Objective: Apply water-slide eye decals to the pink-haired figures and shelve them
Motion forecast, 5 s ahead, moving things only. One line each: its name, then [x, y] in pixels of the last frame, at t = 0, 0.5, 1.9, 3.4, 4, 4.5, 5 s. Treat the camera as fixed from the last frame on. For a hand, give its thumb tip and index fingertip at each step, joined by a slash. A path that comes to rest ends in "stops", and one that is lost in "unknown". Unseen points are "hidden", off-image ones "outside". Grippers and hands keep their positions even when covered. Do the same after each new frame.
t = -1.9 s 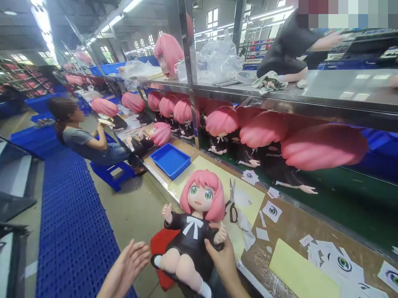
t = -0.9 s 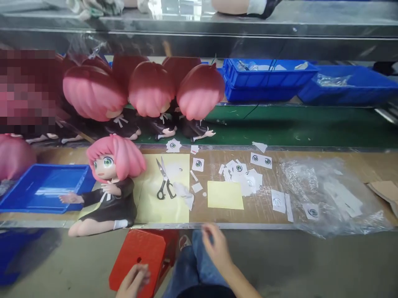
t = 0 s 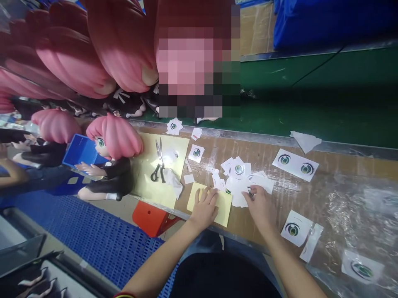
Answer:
white sheet with green eye decal: [246, 195] [239, 189] [266, 199] [249, 205] [237, 200] [231, 207] [229, 209]
left hand: [218, 206]/[219, 195] [229, 200]/[228, 191] [247, 199]/[246, 199] [234, 197]/[232, 200] [220, 188]/[222, 189] [222, 200]/[223, 199] [226, 202]/[226, 202]
right hand: [244, 189]/[251, 188] [239, 187]/[248, 190] [272, 215]/[276, 206] [270, 206]/[269, 203] [263, 216]/[259, 212] [244, 218]/[245, 208] [243, 215]/[241, 209]

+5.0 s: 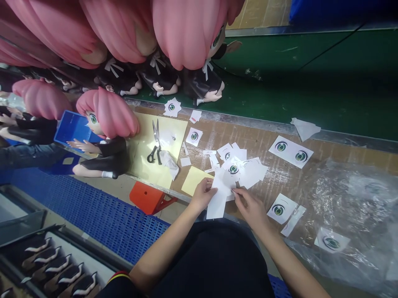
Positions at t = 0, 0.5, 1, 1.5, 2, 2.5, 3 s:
white sheet with green eye decal: [221, 189] [235, 180] [232, 178] [233, 179] [233, 181] [233, 178] [229, 174]
left hand: [220, 184]/[219, 184] [228, 193]/[231, 188] [220, 183]/[227, 185] [228, 188]/[228, 186] [223, 175]/[221, 171] [225, 169]/[222, 165] [237, 157]/[240, 150]
right hand: [234, 196]/[233, 191] [244, 189]/[237, 186] [242, 188]/[239, 183] [240, 185]/[240, 179] [236, 189]/[236, 185] [236, 187]/[237, 184] [234, 172]/[238, 170]

